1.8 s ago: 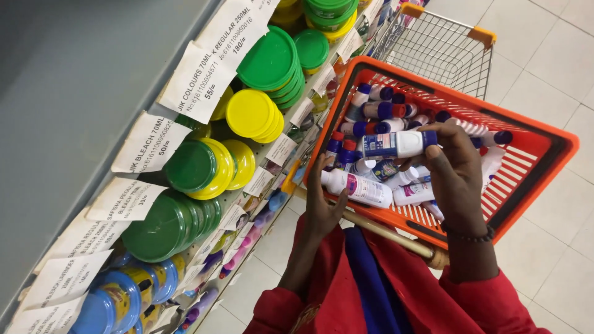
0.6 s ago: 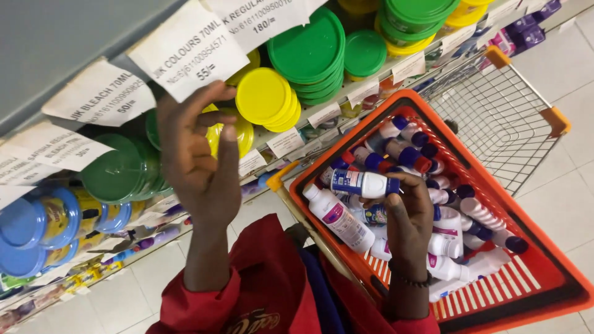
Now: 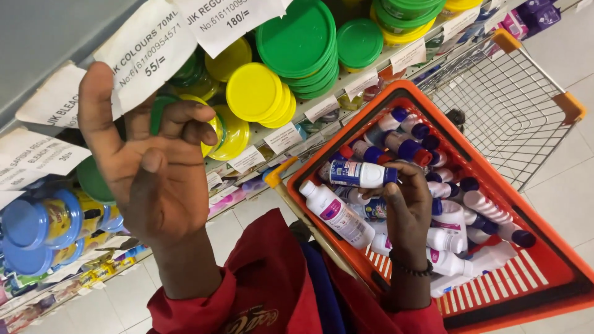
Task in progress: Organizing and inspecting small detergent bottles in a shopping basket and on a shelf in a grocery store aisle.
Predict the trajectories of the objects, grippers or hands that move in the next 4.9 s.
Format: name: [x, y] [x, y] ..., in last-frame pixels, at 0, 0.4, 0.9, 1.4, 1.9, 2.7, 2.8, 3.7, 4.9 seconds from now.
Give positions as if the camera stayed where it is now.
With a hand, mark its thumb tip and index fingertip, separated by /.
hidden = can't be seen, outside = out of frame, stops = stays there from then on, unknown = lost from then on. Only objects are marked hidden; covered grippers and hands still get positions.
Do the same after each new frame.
small white bleach bottle with dark blue label and blue cap: [362, 174] [379, 175] [383, 179] [359, 192] [346, 194] [339, 182] [337, 179] [329, 176] [301, 196]
left hand: [160, 151]/[98, 73] [170, 150]/[107, 73] [174, 151]/[129, 102] [295, 209]/[287, 158] [310, 228]/[303, 175] [300, 211]/[313, 168] [300, 208]/[315, 166] [301, 215]/[298, 169] [287, 231]/[270, 185]
right hand: [389, 185]/[387, 167] [407, 187]/[405, 168] [416, 192]/[411, 169] [402, 196]/[389, 157] [382, 192]/[377, 158] [348, 192]/[344, 150] [349, 186]/[344, 146] [331, 185]/[344, 150] [318, 204]/[309, 171]

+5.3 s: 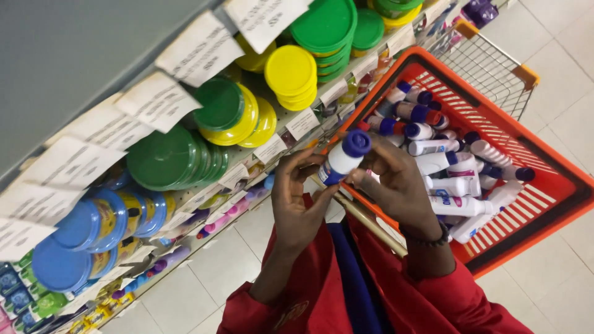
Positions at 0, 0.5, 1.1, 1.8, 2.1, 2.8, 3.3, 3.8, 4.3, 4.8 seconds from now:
small white bleach bottle with dark blue label and blue cap: [343, 159] [304, 227] [306, 273] [308, 311] [314, 298] [285, 303] [263, 292] [198, 235] [201, 196] [201, 189]
left hand: [338, 185]/[310, 149] [304, 229]/[275, 199] [307, 304]/[284, 274] outside/[288, 307] [320, 331]/[294, 293] outside/[261, 290] outside/[252, 297] [199, 286]/[189, 243] [201, 240]/[192, 206] [197, 235]/[192, 203]
right hand: [350, 170]/[345, 137] [299, 250]/[295, 215] [310, 288]/[306, 258] [317, 319]/[304, 290] [324, 296]/[311, 277] [322, 217]/[318, 190] [327, 206]/[329, 178] [327, 204]/[330, 177] [325, 205]/[331, 181] [325, 202]/[328, 183]

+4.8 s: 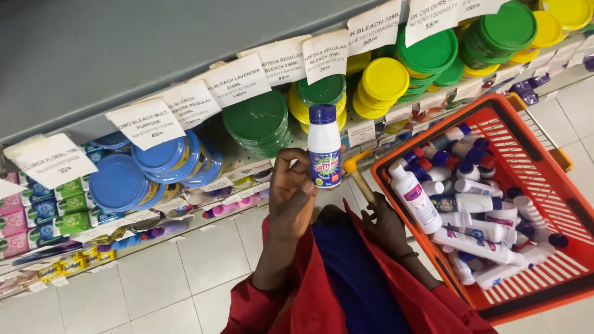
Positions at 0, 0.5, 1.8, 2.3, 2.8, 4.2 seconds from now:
small white bleach bottle with dark blue label and blue cap: [325, 147] [331, 150] stops
left hand: [311, 184]/[305, 158] [314, 188]/[309, 168] [321, 193]/[312, 171] stops

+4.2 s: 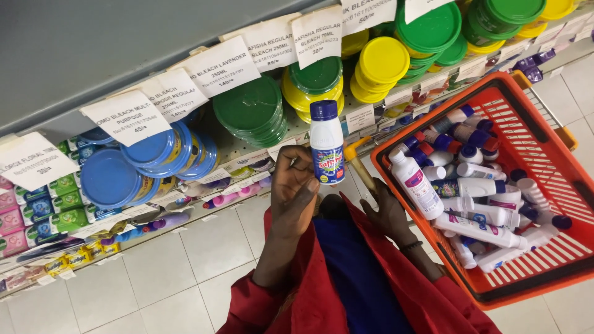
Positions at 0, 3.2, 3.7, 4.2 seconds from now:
left hand: [314, 183]/[306, 160] [296, 190]/[292, 170] [294, 187]/[290, 169] [322, 183]/[322, 166]

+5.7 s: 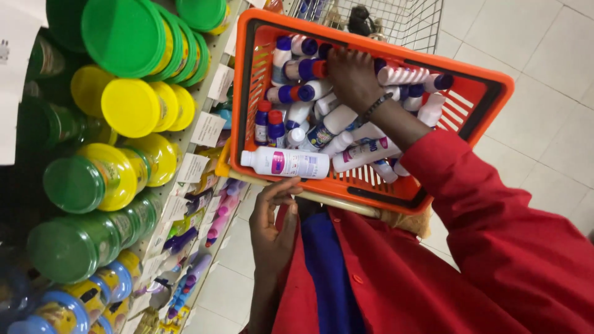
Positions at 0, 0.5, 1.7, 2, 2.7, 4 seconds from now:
small white bleach bottle with teal label and blue cap: hidden [332, 145] [291, 188] [278, 194] [256, 237] [103, 314]
small white bleach bottle with teal label and blue cap: hidden hidden [325, 58] [336, 131] [279, 248] [133, 266]
left hand: [294, 203]/[293, 182] [306, 188]/[292, 156] [299, 209]/[285, 179] [280, 219]/[280, 183] [260, 260]/[255, 215] outside/[118, 292]
right hand: [335, 66]/[339, 68] [346, 140]/[343, 117] [324, 67]/[337, 71] [352, 126]/[347, 99] [292, 252]/[269, 196] [135, 281]/[138, 257]

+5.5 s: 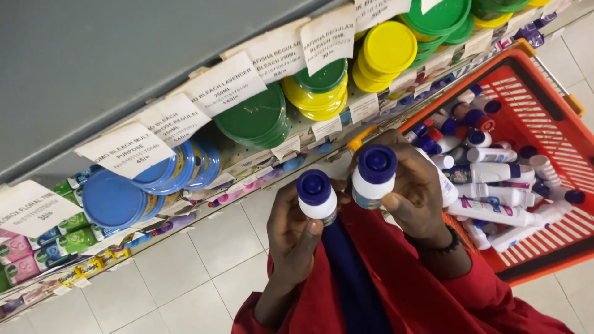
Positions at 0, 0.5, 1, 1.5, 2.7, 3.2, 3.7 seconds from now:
small white bleach bottle with teal label and blue cap: [317, 198] [305, 187] [298, 180] [292, 175] [304, 175] stops
small white bleach bottle with teal label and blue cap: [372, 177] [359, 158] [353, 145] [350, 141] [358, 145] [356, 148] [354, 148]
left hand: [317, 222]/[313, 183] [303, 210]/[306, 175] [295, 202]/[306, 169] [285, 197]/[305, 168] [297, 194]/[318, 168] stops
right hand: [387, 199]/[368, 166] [374, 173]/[359, 146] [362, 155]/[348, 131] [355, 153]/[343, 129] [364, 160]/[351, 135] [363, 162]/[350, 138] [359, 161]/[347, 137]

